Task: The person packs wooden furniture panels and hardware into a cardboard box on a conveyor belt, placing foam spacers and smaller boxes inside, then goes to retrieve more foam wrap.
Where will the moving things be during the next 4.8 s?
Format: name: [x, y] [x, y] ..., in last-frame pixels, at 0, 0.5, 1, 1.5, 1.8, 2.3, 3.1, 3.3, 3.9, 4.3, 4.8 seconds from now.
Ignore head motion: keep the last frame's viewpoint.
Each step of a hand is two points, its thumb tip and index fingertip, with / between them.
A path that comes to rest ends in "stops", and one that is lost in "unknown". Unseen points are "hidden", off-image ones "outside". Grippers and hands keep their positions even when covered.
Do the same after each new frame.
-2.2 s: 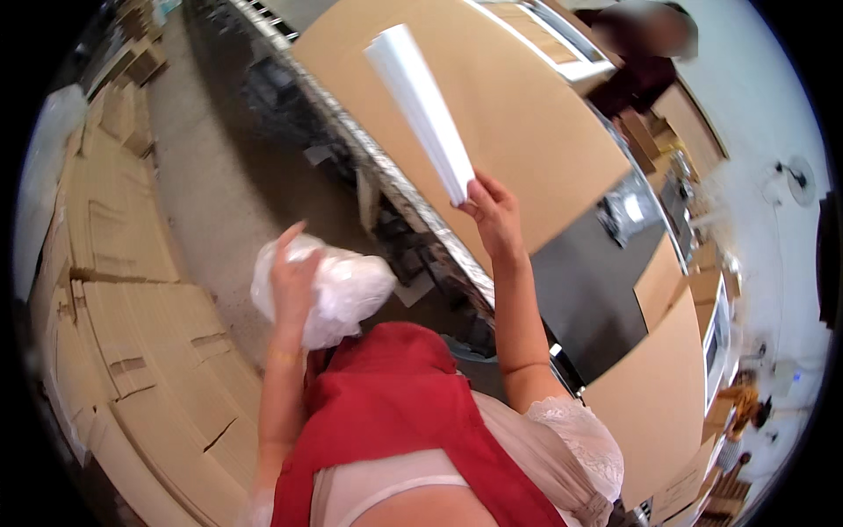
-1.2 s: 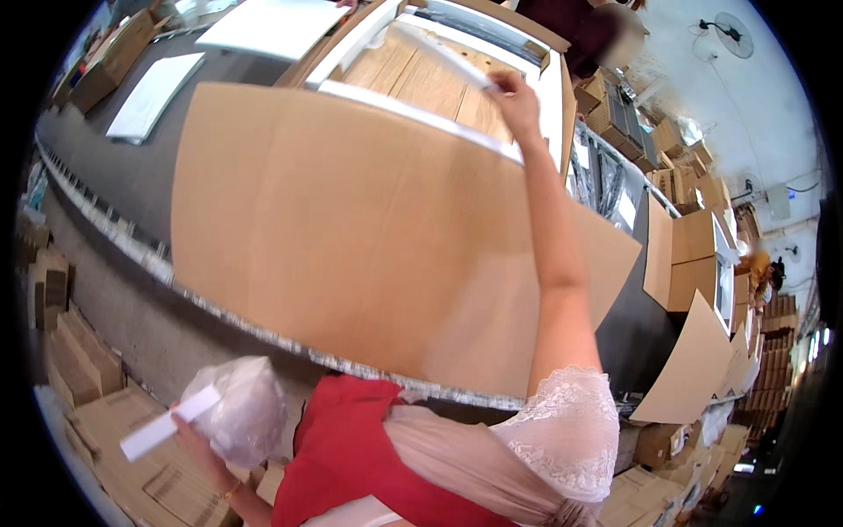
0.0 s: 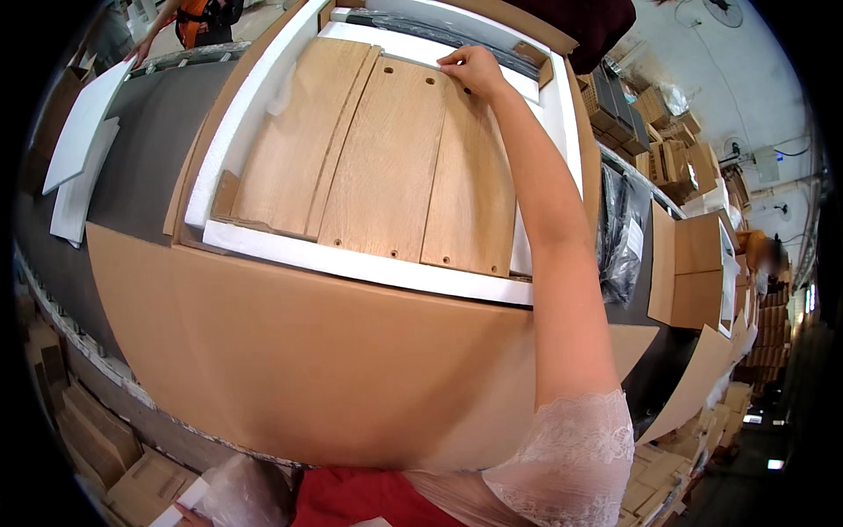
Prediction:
bunch of short white foam strips: [180, 505] [152, 500] [174, 507] [170, 498] [175, 491] [178, 524] [200, 501] outside [226, 515] outside [227, 474]
small plastic bag of foam: [246, 493] [225, 491] [240, 494] [236, 489] [235, 486] [234, 506] [249, 484] [272, 510] [263, 505] outside outside
left hand: [179, 496]/[171, 495] [174, 488]/[180, 498] [179, 501]/[185, 505] [173, 492]/[180, 499] [175, 489]/[181, 494] [180, 520]/[179, 516] [196, 493]/[193, 492] [217, 517]/[212, 513] [225, 511]/[230, 500] outside unknown
right hand: [441, 69]/[441, 63] [441, 69]/[438, 61] [445, 67]/[451, 62] [368, 183]/[363, 129] [370, 156]/[362, 112] [415, 209]/[393, 162] [456, 68]/[462, 55] [406, 63]/[409, 46] [260, 168]/[242, 132] outside [233, 475]/[212, 467]

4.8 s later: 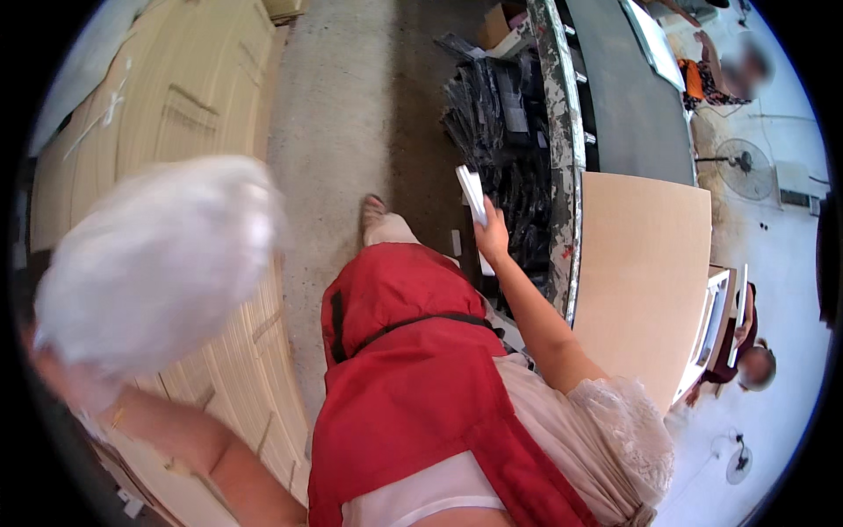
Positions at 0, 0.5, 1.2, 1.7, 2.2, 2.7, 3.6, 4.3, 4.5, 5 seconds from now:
bunch of short white foam strips: [476, 215] [453, 154] [400, 12] outside outside outside outside outside outside outside
small plastic bag of foam: [158, 263] [57, 261] hidden hidden hidden hidden hidden hidden hidden hidden
left hand: [93, 300]/[80, 286] [105, 266]/[102, 269] outside/[281, 3] outside outside outside outside outside outside outside
right hand: [478, 223]/[486, 198] [449, 152]/[460, 141] [398, 18]/[408, 10] outside outside outside outside outside outside outside

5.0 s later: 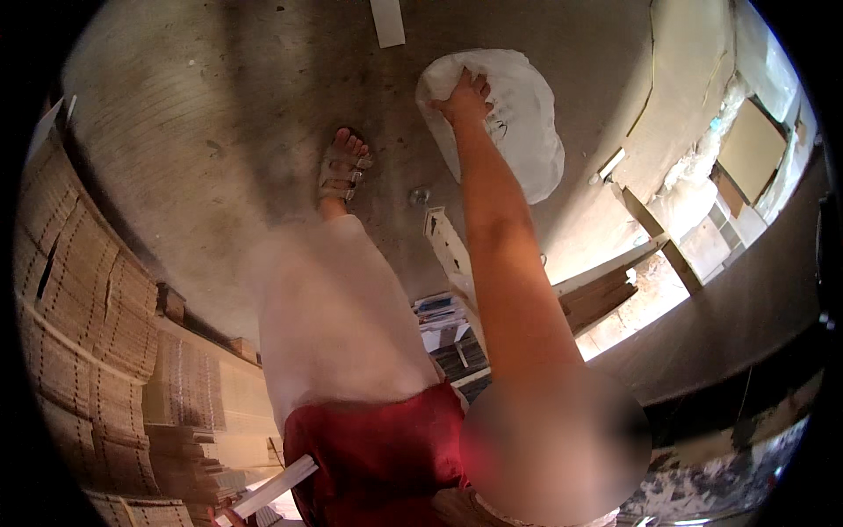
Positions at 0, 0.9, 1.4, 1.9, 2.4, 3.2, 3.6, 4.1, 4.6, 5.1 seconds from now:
large plastic bag of foam strips: [498, 123] outside outside [438, 523] [412, 506] [386, 484] [382, 475] [393, 466] [402, 466] [408, 462]
long white foam strip: hidden hidden hidden hidden hidden hidden hidden [381, 469] [392, 455] [403, 457]
right hand: [442, 98]/[466, 75] outside outside [431, 526]/[430, 526] [404, 501]/[403, 500] [384, 476]/[379, 476] [376, 470]/[375, 470] [373, 485]/[373, 485] [376, 468]/[376, 467] [398, 458]/[400, 458]

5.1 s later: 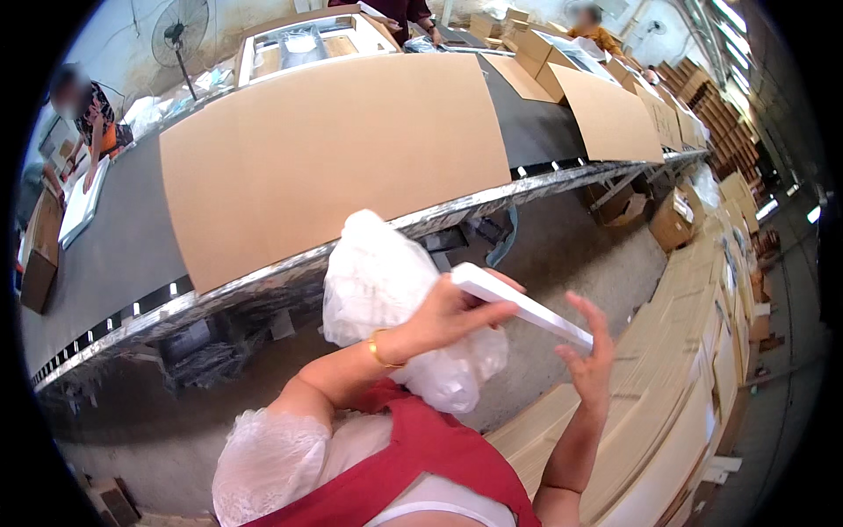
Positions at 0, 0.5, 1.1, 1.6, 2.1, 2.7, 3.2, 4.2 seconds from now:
large plastic bag of foam strips: [402, 310] [630, 162] [543, 118] [478, 52] stops
long white foam strip: [523, 306] [674, 215] [564, 220] [488, 49] [355, 30] [368, 38] [356, 18] [359, 30]
plastic-wrapped black hardware pack: [302, 47] [302, 47] [302, 47] [303, 59] [244, 44] [185, 126] [206, 122] [206, 122]
left hand: [511, 312]/[517, 295] [639, 99]/[645, 92] [511, 138]/[512, 133] [326, 70]/[318, 71] [234, 41]/[230, 36] [183, 147]/[176, 148] [213, 89]/[211, 86] [294, 55]/[294, 54]
right hand: [569, 333]/[582, 308] [668, 230]/[672, 225] [567, 195]/[565, 194] [488, 65]/[496, 57] [355, 39]/[360, 38] [350, 47]/[354, 41] [347, 26]/[349, 21] [342, 36]/[341, 31]

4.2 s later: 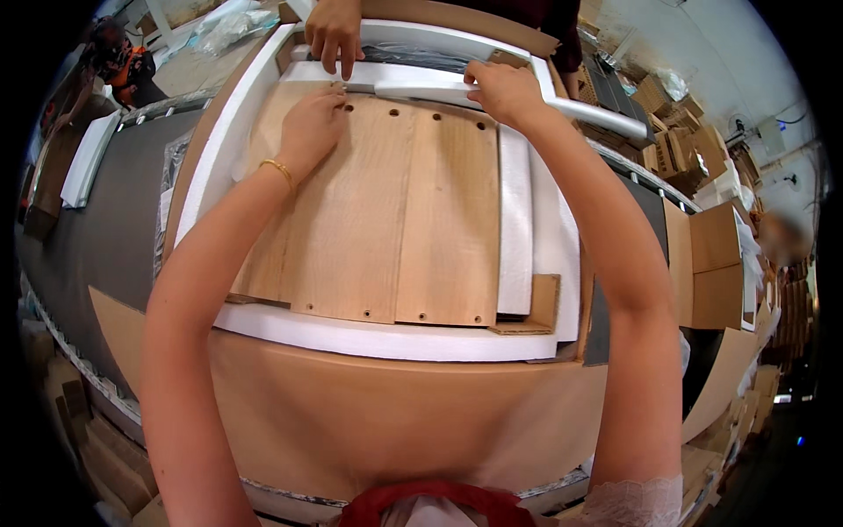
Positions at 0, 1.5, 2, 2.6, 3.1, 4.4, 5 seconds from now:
long white foam strip: [514, 100] [506, 107] [496, 113] [636, 318] [585, 427] [573, 501] [592, 473]
left hand: [342, 107]/[346, 99] [363, 119]/[355, 89] [365, 119]/[357, 88] [325, 175]/[321, 159] [333, 311]/[329, 283] [290, 277]/[268, 231] [498, 422]/[495, 405]
right hand: [469, 94]/[473, 80] [491, 113]/[509, 103] [486, 121]/[480, 110] [604, 311]/[602, 281] [559, 409]/[594, 379] [577, 475]/[594, 469] [590, 438]/[615, 424]

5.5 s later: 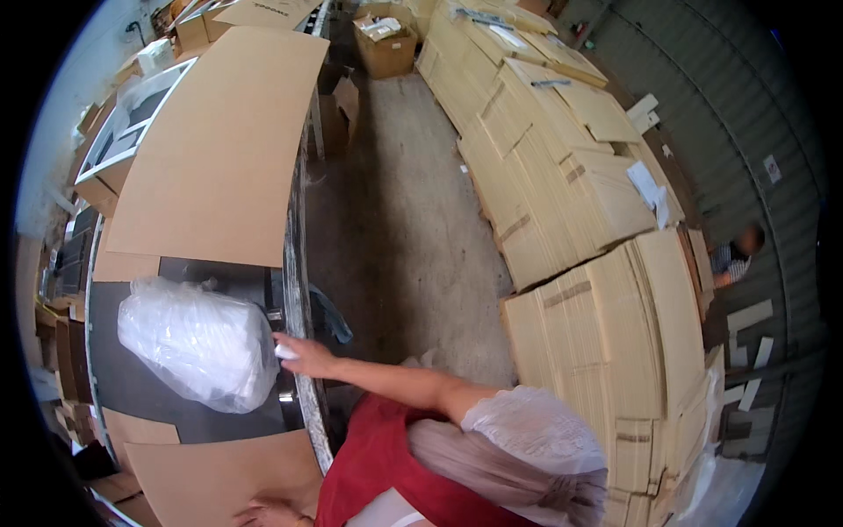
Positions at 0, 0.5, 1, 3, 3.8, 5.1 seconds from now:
long white foam strip: [286, 352] [398, 309] [482, 225] hidden hidden hidden
left hand: [246, 498]/[230, 515] [289, 347]/[273, 331] [346, 293]/[339, 296] outside outside outside
right hand: [286, 366]/[274, 335] [346, 307]/[351, 305] [440, 219]/[438, 220] outside outside [358, 3]/[356, 5]

